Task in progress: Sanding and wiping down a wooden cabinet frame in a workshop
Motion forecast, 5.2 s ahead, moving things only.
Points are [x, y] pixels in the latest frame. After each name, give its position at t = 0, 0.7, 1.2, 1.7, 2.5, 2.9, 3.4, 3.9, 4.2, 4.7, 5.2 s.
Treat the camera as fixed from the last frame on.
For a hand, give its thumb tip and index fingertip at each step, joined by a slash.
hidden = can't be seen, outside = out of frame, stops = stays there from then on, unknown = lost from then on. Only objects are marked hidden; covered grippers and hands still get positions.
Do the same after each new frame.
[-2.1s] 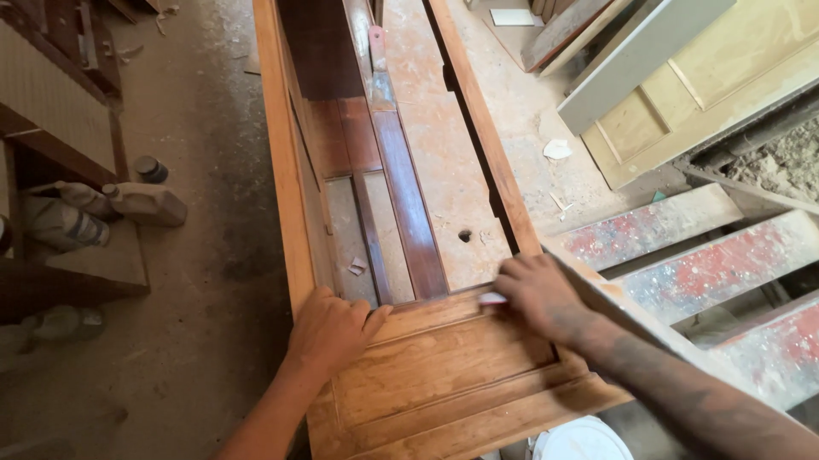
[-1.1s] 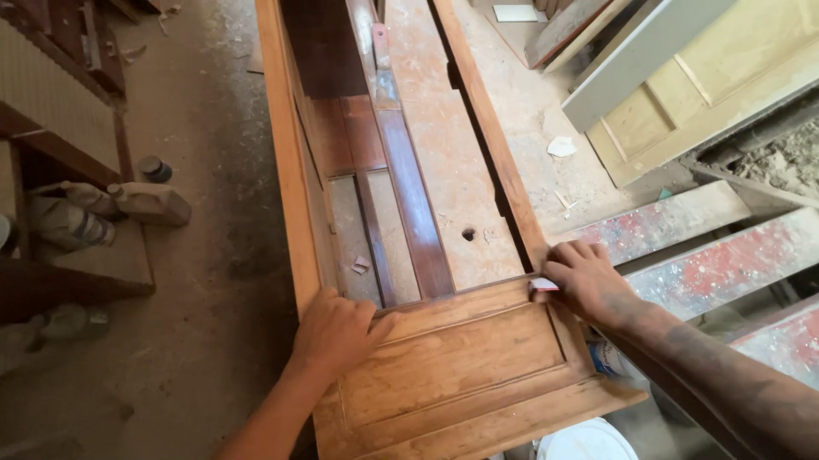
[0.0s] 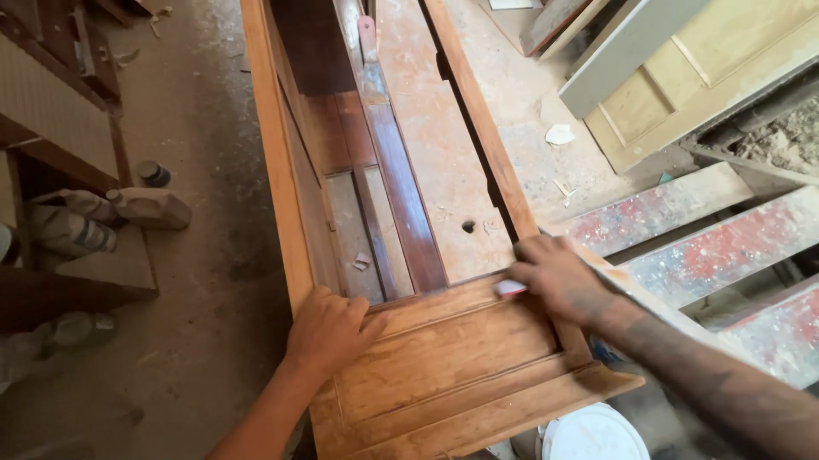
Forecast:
folded piece of sandpaper: [511, 287] [489, 298] [550, 276] [510, 291] [546, 274] [547, 273] [480, 299] [421, 320] [598, 258] [611, 308] [450, 319]
left hand: [391, 321]/[353, 323] [394, 317]/[353, 324] [395, 316]/[355, 323] [396, 317]/[354, 322] [393, 318]/[353, 323] [394, 313]/[357, 322] [395, 311]/[359, 322] [387, 307]/[359, 322] [383, 302]/[359, 319] [542, 391]/[533, 384] [250, 375]/[236, 361]
right hand: [512, 298]/[514, 279] [499, 306]/[497, 287] [540, 288]/[543, 269] [515, 298]/[517, 279] [543, 289]/[543, 271] [536, 287]/[540, 272] [473, 314]/[474, 296] [432, 327]/[431, 309] [581, 268]/[587, 260] [608, 318]/[596, 305] [437, 348]/[423, 312]

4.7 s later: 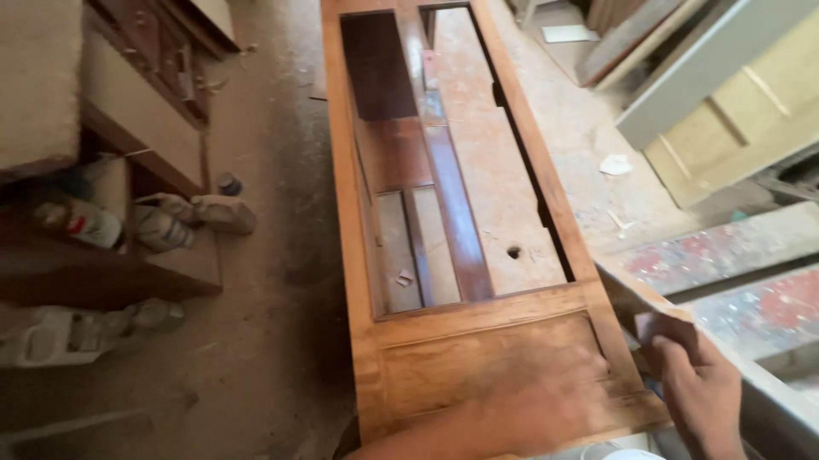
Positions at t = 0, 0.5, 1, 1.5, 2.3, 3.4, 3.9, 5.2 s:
folded piece of sandpaper: [665, 335] [494, 330] [437, 325] [439, 331] [437, 329] [410, 338] [380, 335] [409, 321]
left hand: [586, 409]/[577, 401] [305, 360]/[293, 347] [408, 254]/[391, 267] [412, 260]/[385, 280] stops
right hand: [661, 344]/[648, 330] [479, 356]/[468, 320] [422, 351]/[416, 314] [421, 336]/[423, 318] [425, 339]/[426, 319] [385, 350]/[392, 325] [364, 361]/[362, 326] [402, 348]/[402, 319]

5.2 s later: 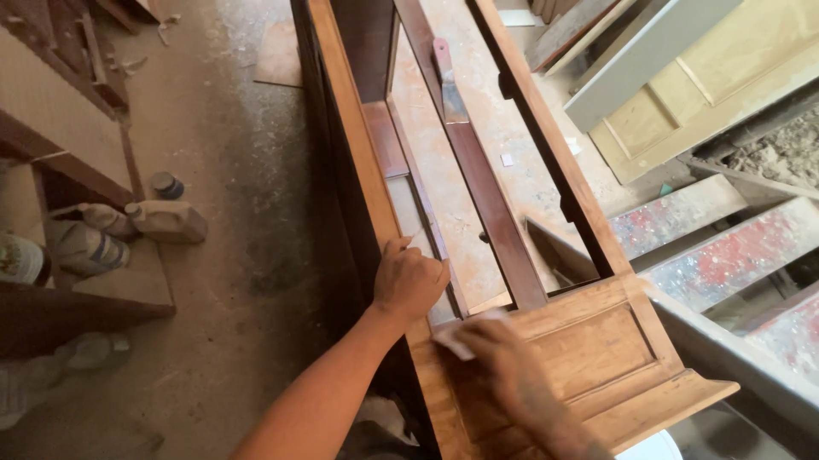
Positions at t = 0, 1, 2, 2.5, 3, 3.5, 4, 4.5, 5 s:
folded piece of sandpaper: [466, 332] [541, 323] [455, 351] [511, 340] [453, 361] [474, 350] [472, 345] [484, 350] [510, 345]
right hand: [465, 361]/[457, 331] [518, 359]/[509, 326] [443, 372]/[436, 344] [473, 365]/[460, 336] [425, 377]/[420, 355] [459, 366]/[453, 343] [478, 357]/[457, 348] [482, 354]/[471, 336] [488, 354]/[481, 347]

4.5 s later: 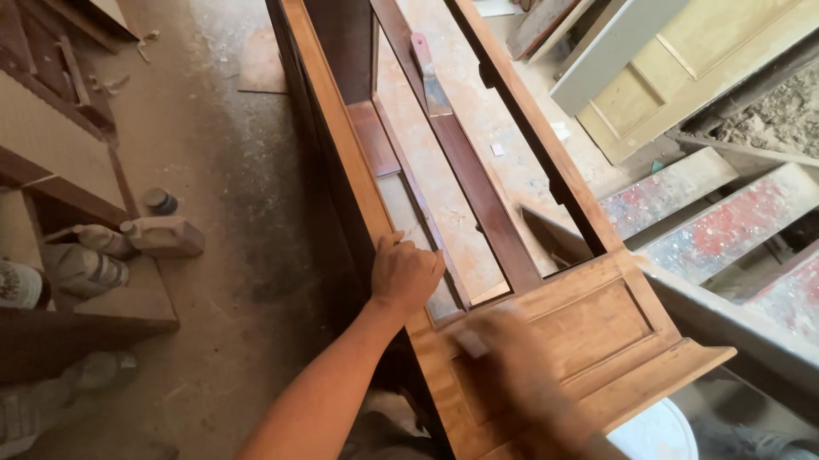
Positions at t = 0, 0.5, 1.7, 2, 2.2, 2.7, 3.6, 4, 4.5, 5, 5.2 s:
folded piece of sandpaper: [481, 332] [506, 325] [501, 392] [475, 379] [450, 374] [463, 376] [513, 330] [488, 322] [489, 322] [498, 321] [512, 314]
left hand: [441, 251]/[420, 279] [445, 251]/[422, 270] [424, 357]/[428, 344] [459, 361]/[457, 367] [437, 347]/[446, 342] [441, 376]/[453, 347] [425, 236]/[414, 237] [433, 240]/[422, 242] [430, 241]/[417, 250] stops
right hand: [480, 336]/[468, 320] [485, 335]/[478, 330] [525, 403]/[528, 389] [481, 384]/[517, 350] [461, 369]/[447, 353] [466, 373]/[469, 356] [473, 353]/[464, 334] [436, 352]/[436, 333] [447, 343]/[442, 332] [441, 337]/[444, 339] [460, 332]/[456, 323]

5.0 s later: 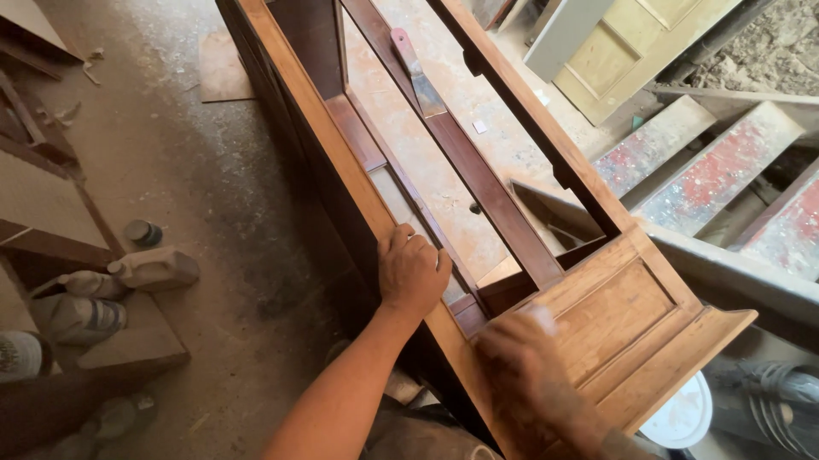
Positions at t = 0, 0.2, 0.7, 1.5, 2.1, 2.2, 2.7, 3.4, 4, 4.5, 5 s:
folded piece of sandpaper: [527, 323] [540, 314] [509, 329] [576, 293] [595, 290] [603, 281] [582, 281] [560, 291] [599, 270] [590, 285] [598, 272]
right hand: [474, 347]/[476, 348] [492, 340]/[485, 330] [482, 357]/[468, 353] [546, 323]/[521, 305] [551, 308]/[540, 297] [553, 307]/[547, 293] [543, 307]/[530, 297] [526, 321]/[507, 314] [558, 302]/[539, 288] [549, 306]/[540, 297] [552, 298]/[543, 289]

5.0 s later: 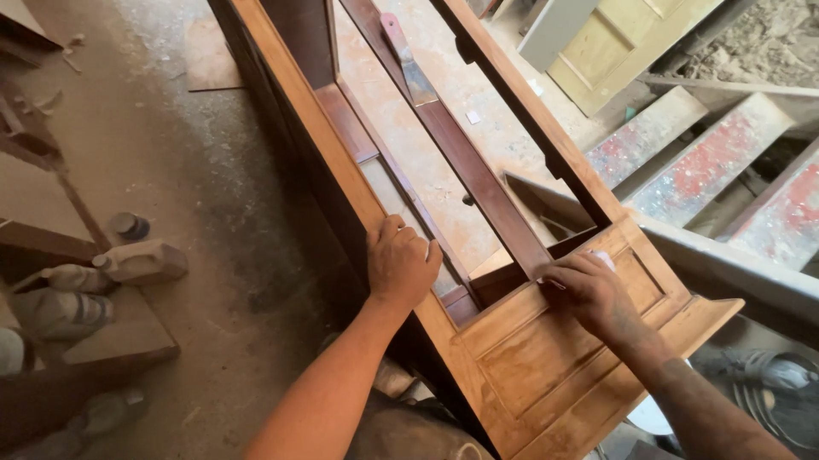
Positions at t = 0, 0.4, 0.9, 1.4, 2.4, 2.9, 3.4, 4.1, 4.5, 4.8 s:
folded piece of sandpaper: [589, 264] [584, 264] [537, 291] [551, 292] [596, 269] [617, 258] [588, 281] [588, 286] [599, 279] [563, 303]
right hand: [543, 291]/[533, 281] [542, 291]/[523, 287] [508, 317]/[495, 315] [492, 320]/[491, 314] [581, 288]/[575, 287] [557, 284]/[558, 293] [544, 313]/[536, 309] [552, 318]/[532, 311] [556, 302]/[541, 303] [523, 334]/[511, 327]

